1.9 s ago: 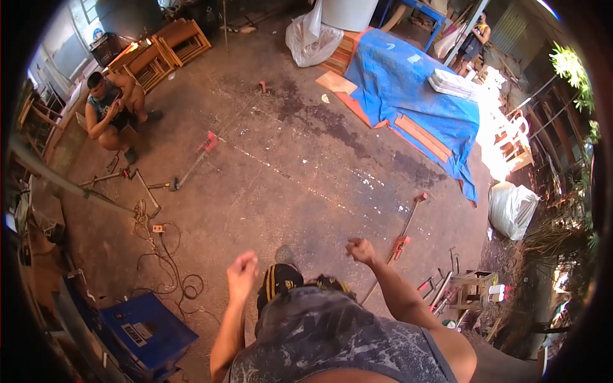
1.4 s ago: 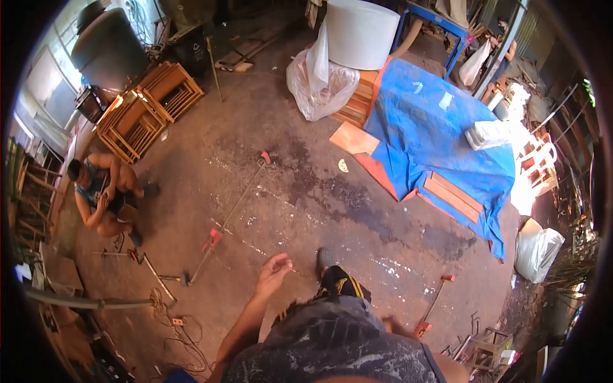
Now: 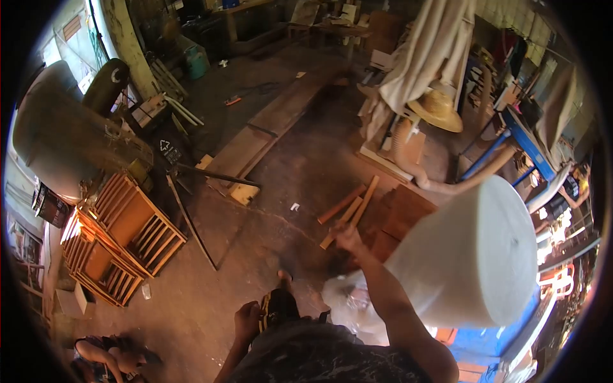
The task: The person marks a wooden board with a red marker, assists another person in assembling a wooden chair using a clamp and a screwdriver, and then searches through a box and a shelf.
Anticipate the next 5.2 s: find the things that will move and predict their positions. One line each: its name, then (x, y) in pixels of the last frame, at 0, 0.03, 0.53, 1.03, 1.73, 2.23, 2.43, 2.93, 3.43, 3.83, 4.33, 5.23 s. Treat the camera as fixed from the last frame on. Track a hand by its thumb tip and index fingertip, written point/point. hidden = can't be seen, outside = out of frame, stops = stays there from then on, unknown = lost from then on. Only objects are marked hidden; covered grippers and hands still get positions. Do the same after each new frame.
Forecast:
left hand: (258, 305)/(260, 305) (253, 293)/(255, 293) (222, 126)/(223, 129) (227, 73)/(222, 75) (213, 48)/(212, 51) (235, 36)/(235, 37) (245, 31)/(245, 33) (266, 26)/(266, 28) (298, 10)/(298, 10) (315, 11)/(316, 10) (330, 17)/(332, 17) (330, 17)/(332, 18)
right hand: (332, 235)/(332, 235) (326, 220)/(326, 221) (322, 194)/(323, 197) (284, 78)/(284, 81) (243, 67)/(245, 68) (260, 79)/(260, 80) (269, 71)/(269, 73) (284, 38)/(285, 40) (301, 42)/(301, 44) (320, 37)/(320, 39) (321, 32)/(319, 35) (322, 25)/(323, 26)

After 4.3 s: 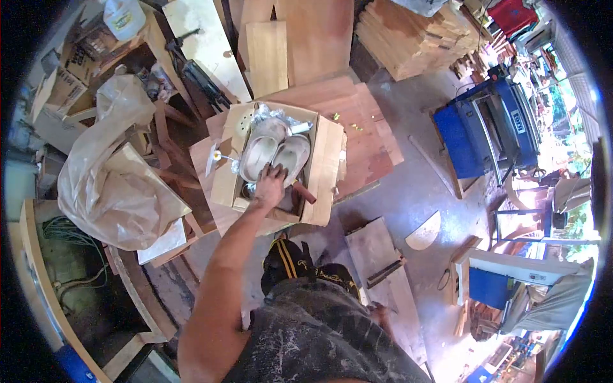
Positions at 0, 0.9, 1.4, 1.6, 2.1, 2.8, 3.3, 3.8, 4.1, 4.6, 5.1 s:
beige clog shoe: (258, 156) (258, 156) (262, 141) (268, 142) (266, 141) (268, 151) (268, 151) (268, 151) hidden hidden hidden
left hand: (280, 183)/(284, 168) (292, 193)/(287, 175) (255, 181)/(256, 163) (267, 184)/(266, 168) (272, 187)/(267, 166) (290, 213)/(280, 182) (308, 226)/(309, 196) (387, 311)/(404, 296) (386, 371)/(405, 365) (385, 382)/(398, 381) outside
right hand: (377, 301)/(369, 299) (351, 286)/(354, 280) (359, 262)/(359, 258) (356, 262)/(358, 255) (353, 280)/(352, 278) (347, 272)/(347, 270) (342, 302)/(343, 300) (328, 351)/(329, 348) (307, 380)/(306, 377) (311, 378)/(302, 373) outside

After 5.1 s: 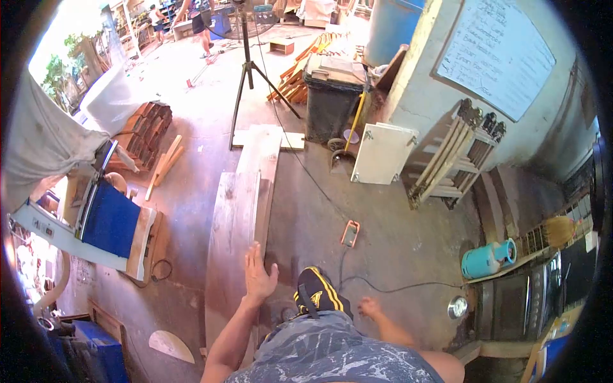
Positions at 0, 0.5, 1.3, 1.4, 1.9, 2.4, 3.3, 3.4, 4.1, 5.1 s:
left hand: (272, 266)/(258, 246) (215, 219)/(214, 223) (166, 154)/(164, 158) (158, 134)/(156, 138) (166, 126)/(166, 131) (162, 82)/(162, 85) (156, 59)/(155, 62) (154, 64)/(154, 68) (146, 64)/(145, 67) (155, 51)/(154, 52)
right hand: (358, 304)/(358, 303) (318, 164)/(318, 164) (200, 106)/(203, 106) (200, 103)/(203, 102) (213, 102)/(216, 105) (191, 62)/(193, 63) (184, 56)/(185, 58) (183, 54)/(184, 56) (171, 48)/(173, 49) (178, 34)/(179, 35)

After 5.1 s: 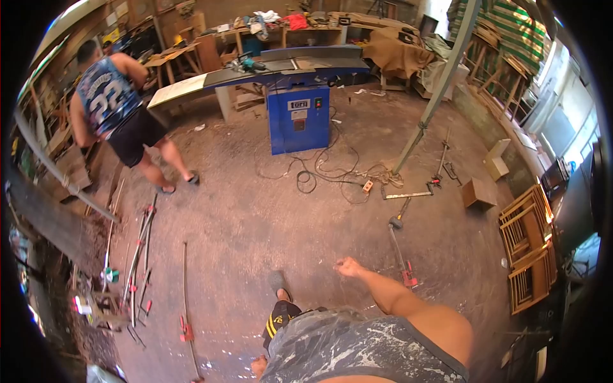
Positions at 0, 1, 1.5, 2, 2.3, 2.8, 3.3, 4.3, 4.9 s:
left hand: (265, 354)/(265, 358) (310, 152)/(305, 157) (358, 90)/(356, 93) (375, 41)/(374, 39) (362, 39)/(360, 38) (358, 40)/(354, 41) (343, 43)/(340, 43) (308, 33)/(306, 34) (260, 41)/(258, 42)
right hand: (335, 267)/(338, 263) (381, 184)/(382, 187) (392, 129)/(391, 133) (402, 103)/(403, 108) (418, 85)/(417, 88) (379, 65)/(378, 66) (336, 33)/(335, 34) (326, 28)/(329, 28) (297, 45)/(297, 45)

